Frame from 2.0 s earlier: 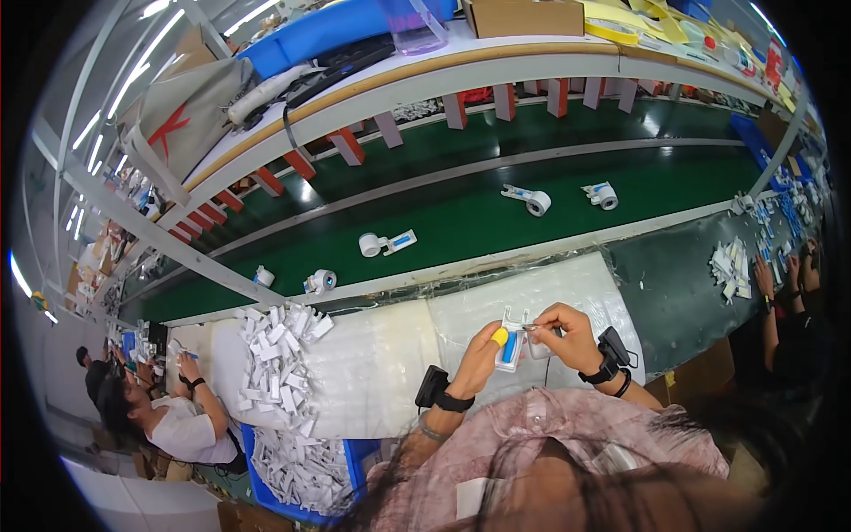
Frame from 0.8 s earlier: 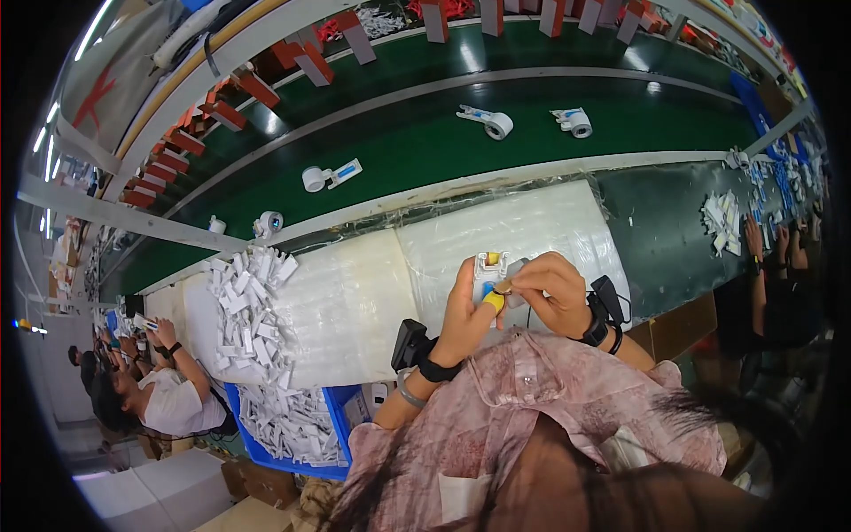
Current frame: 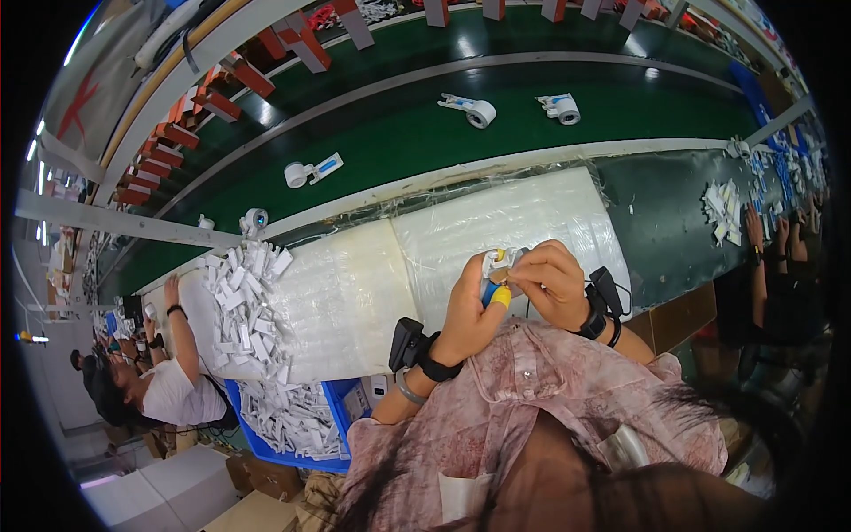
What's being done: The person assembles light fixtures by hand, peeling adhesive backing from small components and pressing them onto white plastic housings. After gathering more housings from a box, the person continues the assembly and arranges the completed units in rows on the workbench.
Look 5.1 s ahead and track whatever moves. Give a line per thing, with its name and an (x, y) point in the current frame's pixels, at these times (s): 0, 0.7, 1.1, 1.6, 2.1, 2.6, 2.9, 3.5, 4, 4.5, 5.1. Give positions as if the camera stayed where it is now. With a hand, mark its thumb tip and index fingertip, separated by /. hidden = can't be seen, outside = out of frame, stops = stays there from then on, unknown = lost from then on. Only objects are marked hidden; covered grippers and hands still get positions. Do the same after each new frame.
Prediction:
white light fixture with blue battery: (500, 274) (503, 267) (497, 266) (399, 192) (348, 148) stops
white light fixture with blue battery: (472, 110) (472, 110) (472, 110) (472, 110) (421, 99) (415, 128) (445, 196) (489, 275) (501, 266) (518, 260) (526, 259)
small flat brass tool: (500, 277) (504, 276) hidden hidden hidden (425, 136) (460, 205) (489, 221) (519, 237) (516, 260) (518, 270)
left hand: (496, 291)/(498, 256) (503, 287)/(501, 256) (498, 277)/(501, 270) (383, 189)/(395, 191) (409, 216)/(401, 202) (435, 238)/(426, 220) (467, 233)/(448, 204) (508, 296)/(511, 260) (487, 248)/(494, 238) (501, 272)/(502, 241) (508, 286)/(519, 249)
right hand: (517, 280)/(515, 274) (518, 280)/(516, 272) (515, 281)/(514, 274) (506, 249)/(502, 233) (433, 117)/(430, 105) (426, 140)/(435, 146) (464, 212)/(465, 226) (533, 295)/(523, 294) (531, 245)/(531, 231) (532, 263)/(532, 254) (534, 275)/(536, 267)

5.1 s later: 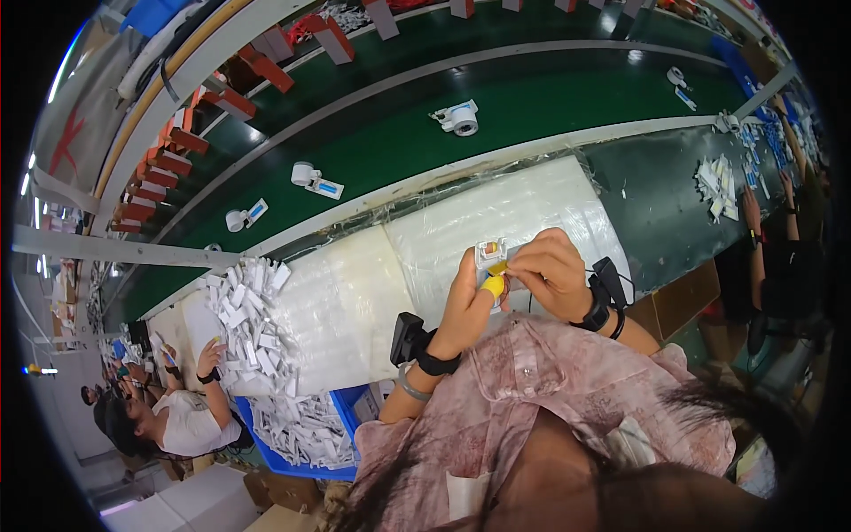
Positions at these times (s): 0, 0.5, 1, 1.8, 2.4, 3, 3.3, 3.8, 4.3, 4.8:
white light fixture with blue battery: (493, 265) (498, 261) (492, 263) (482, 240) (338, 170) (270, 172) stops
white light fixture with blue battery: (457, 118) (457, 118) (457, 118) (457, 118) (457, 118) (359, 130) (346, 162) (381, 269) (412, 308) (428, 300)
small flat brass tool: (499, 269) (499, 267) (497, 269) hidden hidden hidden hidden (471, 231) (477, 236) (484, 240)
left hand: (492, 284)/(499, 247) (498, 283)/(501, 249) (497, 283)/(499, 249) (485, 266)/(491, 250) (345, 177)/(343, 176) (435, 266)/(428, 250) (418, 238)/(391, 222) (463, 259)/(452, 233) (482, 277)/(465, 238) (455, 249)/(467, 232)
right hand: (515, 271)/(516, 265) (518, 271)/(517, 265) (515, 273)/(512, 265) (503, 268)/(500, 259) (456, 205)/(448, 193) (397, 140)/(404, 134) (408, 152)/(418, 166) (474, 217)/(478, 251) (490, 259)/(493, 253) (503, 246)/(502, 239)

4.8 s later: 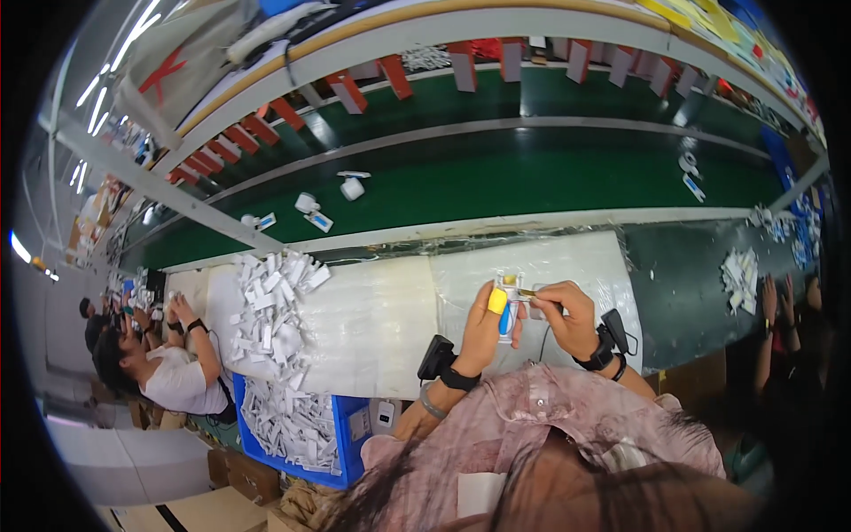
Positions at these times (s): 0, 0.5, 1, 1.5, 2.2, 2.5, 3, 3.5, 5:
white light fixture with blue battery: (509, 306) (518, 305) (524, 301) (524, 302) (520, 296) (521, 289) (518, 289) (518, 291) (480, 188)
left hand: (500, 294)/(513, 283) (513, 312)/(521, 286) (517, 314)/(529, 300) (523, 318)/(526, 289) (517, 310)/(526, 291) (519, 306)/(526, 289) (517, 303)/(525, 300) (517, 309)/(522, 299) (411, 220)/(425, 219)
right hand: (542, 301)/(543, 295) (539, 309)/(540, 303) (539, 310)/(539, 303) (537, 311)/(538, 303) (532, 308)/(533, 297) (528, 305)/(530, 294) (528, 301)/(530, 297) (527, 300)/(529, 297) (633, 211)/(636, 200)

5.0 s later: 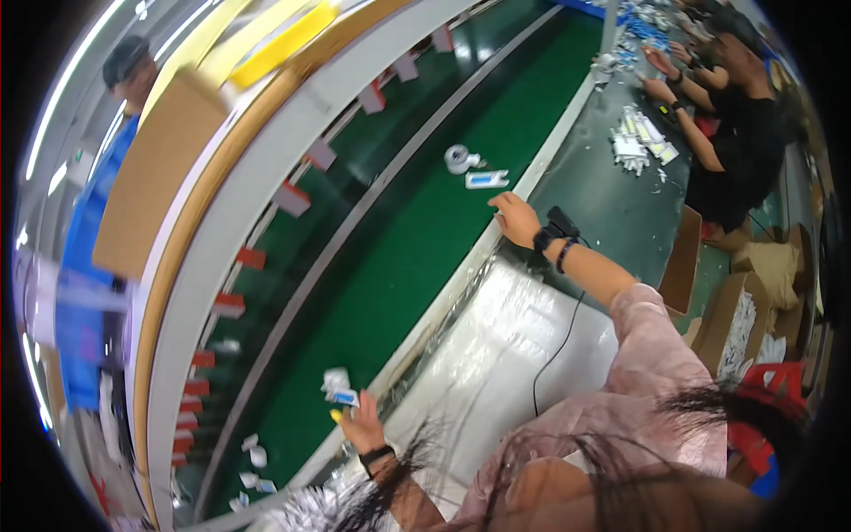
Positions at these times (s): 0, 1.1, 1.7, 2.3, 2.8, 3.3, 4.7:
white light fixture with blue battery: (472, 168) (510, 388) (553, 432) (601, 439) (618, 420) (656, 390) (602, 485)
left hand: (335, 417)/(344, 401) (496, 389)/(452, 373) (524, 414)/(506, 402) (533, 428)/(516, 399) (541, 399)/(538, 388) (596, 360)/(593, 358) (577, 468)/(588, 433)
right hand: (493, 219)/(485, 206) (482, 335)/(470, 341) (527, 386)/(503, 379) (552, 433)/(555, 422) (587, 400)/(586, 390) (640, 366)/(637, 361) (602, 453)/(608, 458)

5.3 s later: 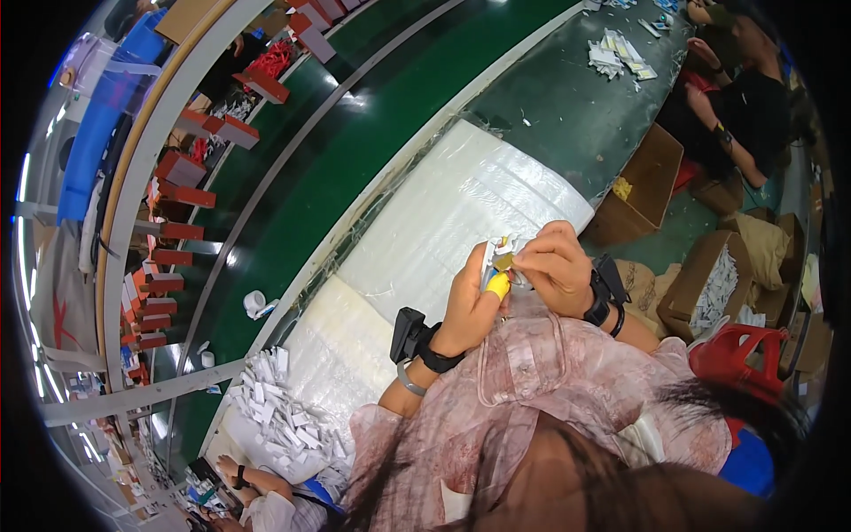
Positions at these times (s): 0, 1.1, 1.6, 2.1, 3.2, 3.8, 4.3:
white light fixture with blue battery: (499, 262) (463, 241) (422, 244) (420, 265) (293, 223) stops
left hand: (499, 281)/(504, 247) (475, 253)/(483, 238) (444, 261)/(444, 245) (418, 267)/(415, 265) (329, 248)/(333, 239) (458, 257)/(466, 255) (528, 258)/(535, 257)
right hand: (518, 264)/(519, 260) (494, 255)/(490, 249) (457, 259)/(449, 246) (461, 264)/(451, 251) (494, 299)/(486, 292) (511, 304)/(514, 295) (562, 295)/(565, 288)

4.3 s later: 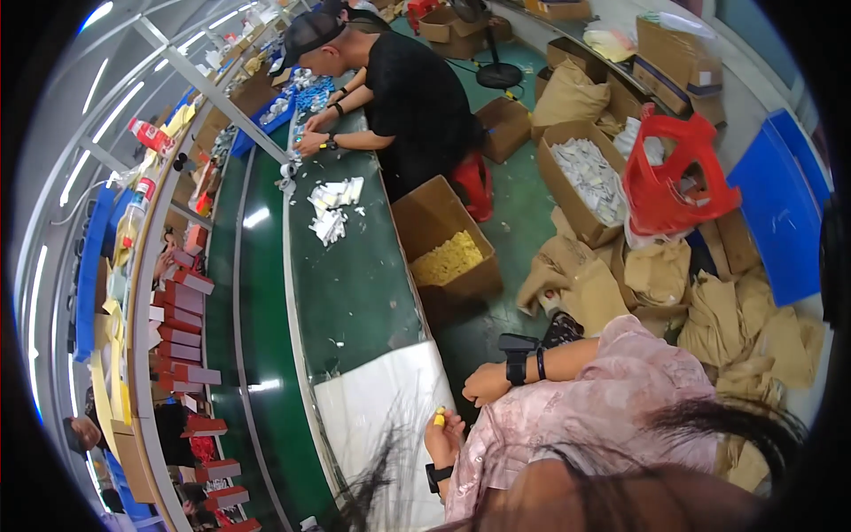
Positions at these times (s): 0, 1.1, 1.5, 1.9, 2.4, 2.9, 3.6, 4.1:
bunch of white plastic housings: hidden hidden hidden hidden (575, 220) (583, 223) (591, 199) (598, 175)
left hand: (435, 415)/(440, 408) (520, 242)/(525, 241) (530, 190)/(530, 192) (570, 193)/(568, 193) (565, 189)/(551, 196) (576, 208)/(567, 217) (589, 186)/(585, 187) (592, 157)/(585, 156)
right hand: (480, 407)/(478, 398) (584, 264)/(584, 270) (593, 220)/(593, 223) (586, 219)/(590, 226) (594, 206)/(604, 226) (587, 198)/(591, 218) (607, 187)/(603, 190) (613, 163)/(607, 164)

